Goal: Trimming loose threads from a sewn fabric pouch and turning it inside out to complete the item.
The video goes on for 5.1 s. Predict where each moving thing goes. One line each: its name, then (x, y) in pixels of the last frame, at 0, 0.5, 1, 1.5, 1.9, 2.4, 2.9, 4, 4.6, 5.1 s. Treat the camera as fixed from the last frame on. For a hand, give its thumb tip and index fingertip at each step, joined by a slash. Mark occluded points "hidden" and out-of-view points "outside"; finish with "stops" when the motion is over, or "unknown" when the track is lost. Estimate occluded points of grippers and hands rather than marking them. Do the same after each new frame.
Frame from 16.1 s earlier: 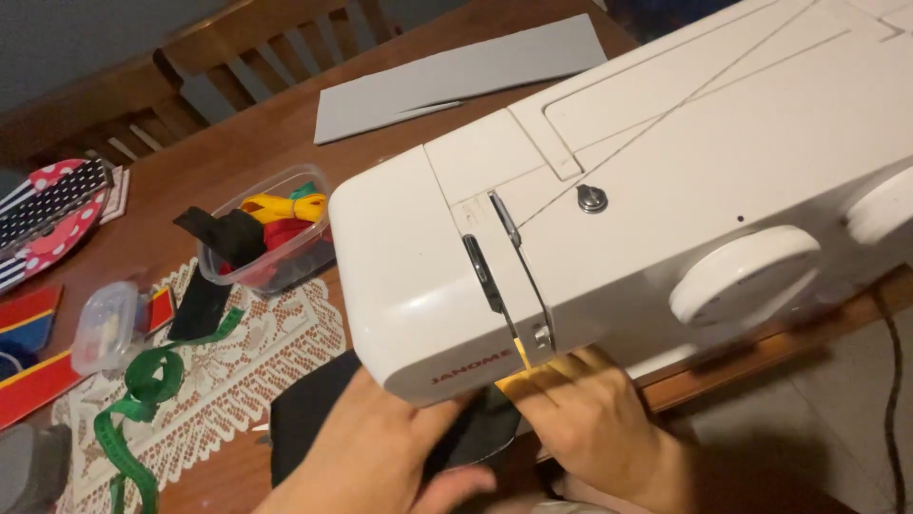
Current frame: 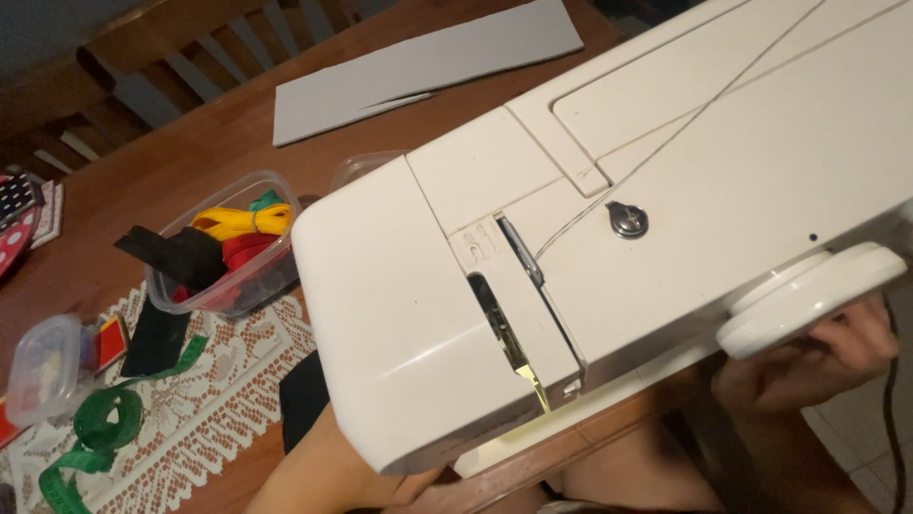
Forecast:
black fabric pouch: hidden hidden (299, 383) (355, 419) (365, 388) (299, 389) (266, 452) outside outside outside
scissors with black and red handles: hidden hidden hidden (301, 502) (301, 502) (301, 502) (302, 501) outside outside outside
right hand: (791, 342)/(813, 327) (799, 342)/(811, 326) (801, 337)/(813, 327) (683, 344)/(684, 352) (621, 330)/(656, 351) outside (339, 434)/(301, 395) outside outside outside

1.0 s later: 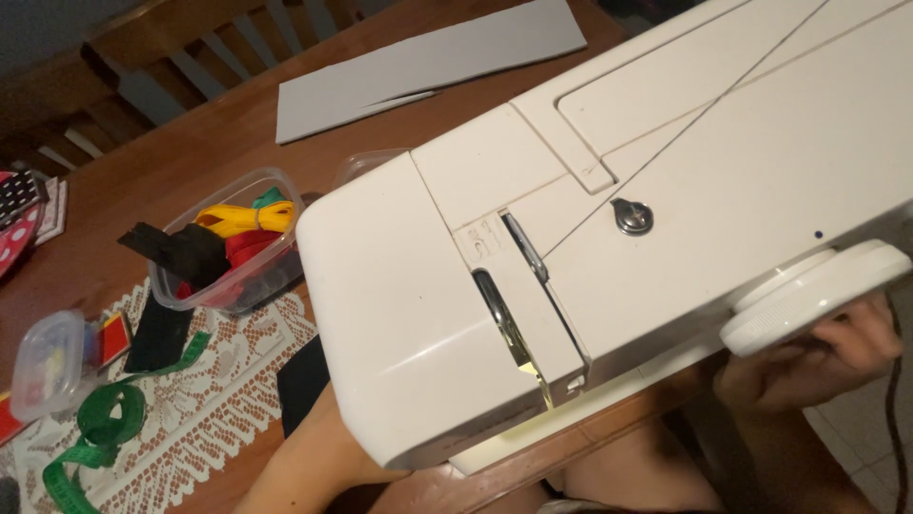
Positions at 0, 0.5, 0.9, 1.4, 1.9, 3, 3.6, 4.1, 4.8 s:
black fabric pouch: (300, 383) (354, 419) (364, 388) (299, 390) (264, 453) outside outside outside outside
scissors with black and red handles: hidden (301, 502) (301, 502) (301, 502) (301, 500) outside outside outside outside
left hand: outside/(435, 513) (461, 367)/(476, 329) (430, 317)/(444, 266) (355, 334)/(343, 276) (330, 367)/(299, 360) outside outside outside outside
right hand: (801, 340)/(813, 330) (682, 347)/(684, 354) (621, 332)/(656, 352) outside (339, 434)/(301, 395) outside outside outside outside

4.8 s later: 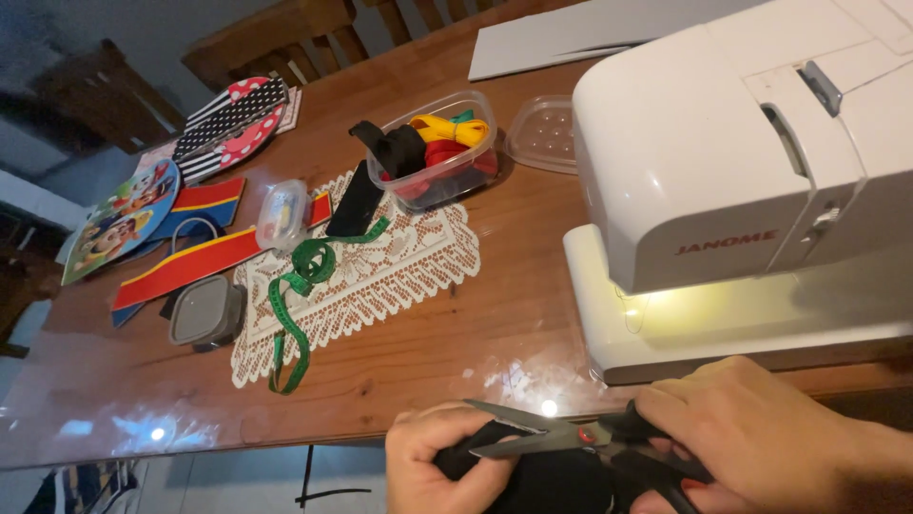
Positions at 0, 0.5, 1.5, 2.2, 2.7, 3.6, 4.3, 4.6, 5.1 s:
black fabric pouch: (542, 478) (538, 480) (507, 492) (546, 510) (550, 504) (410, 440) (422, 433) (401, 437) (323, 394)
scissors with black and red handles: (592, 435) (584, 440) (557, 462) (580, 485) outside (397, 408) (437, 334) (437, 331) (366, 370)
left hand: (520, 433)/(519, 439) (510, 445)/(497, 438) (473, 419)/(469, 429) (503, 435)/(501, 439) (490, 422)/(486, 435) (435, 492)/(413, 440) (396, 490)/(385, 451) (398, 500)/(387, 476) (272, 424)/(231, 434)
right hand: (636, 504)/(663, 445) (621, 503)/(668, 455) (564, 478)/(581, 468) outside/(666, 481) outside/(606, 493) (418, 475)/(420, 446) (505, 328)/(513, 312) (503, 330)/(510, 302) (414, 295)/(449, 296)

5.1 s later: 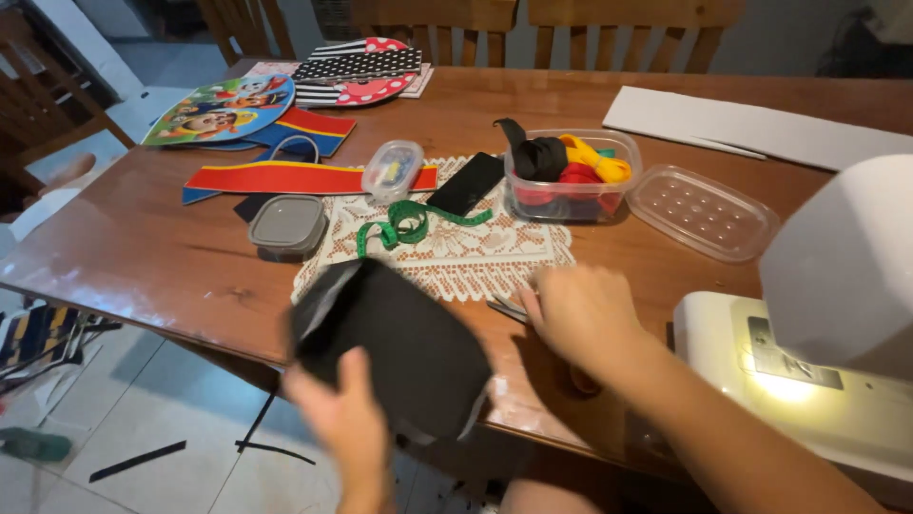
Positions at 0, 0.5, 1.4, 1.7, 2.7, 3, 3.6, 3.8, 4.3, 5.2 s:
black fabric pouch: (392, 347) (474, 322) (474, 322) (474, 322) (474, 322) (474, 322) (474, 322) (474, 322) (489, 338) (560, 447)
small clear plastic lid: (392, 167) (392, 167) (401, 163) (401, 132) (443, 142) stops
blue lighter with yellow label: hidden hidden hidden (395, 163) (403, 172) (399, 163) (420, 128) (531, 204) (596, 378) (689, 430)
left hand: (350, 354)/(299, 348) (342, 187)/(334, 169) (381, 199)/(377, 177) (394, 199)/(383, 180) (390, 201)/(380, 195) (390, 198)/(386, 188) (365, 171)/(362, 148) (413, 203)/(407, 210) (417, 312)/(411, 306) (520, 458)/(549, 436)
right hand: (524, 291)/(552, 305) (409, 194)/(418, 192) (376, 184)/(385, 169) (397, 133)/(401, 142) (415, 195)/(421, 167) (404, 172)/(418, 149) (446, 112)/(451, 116) (570, 165)/(553, 165) (557, 399)/(560, 355) (696, 444)/(653, 412)

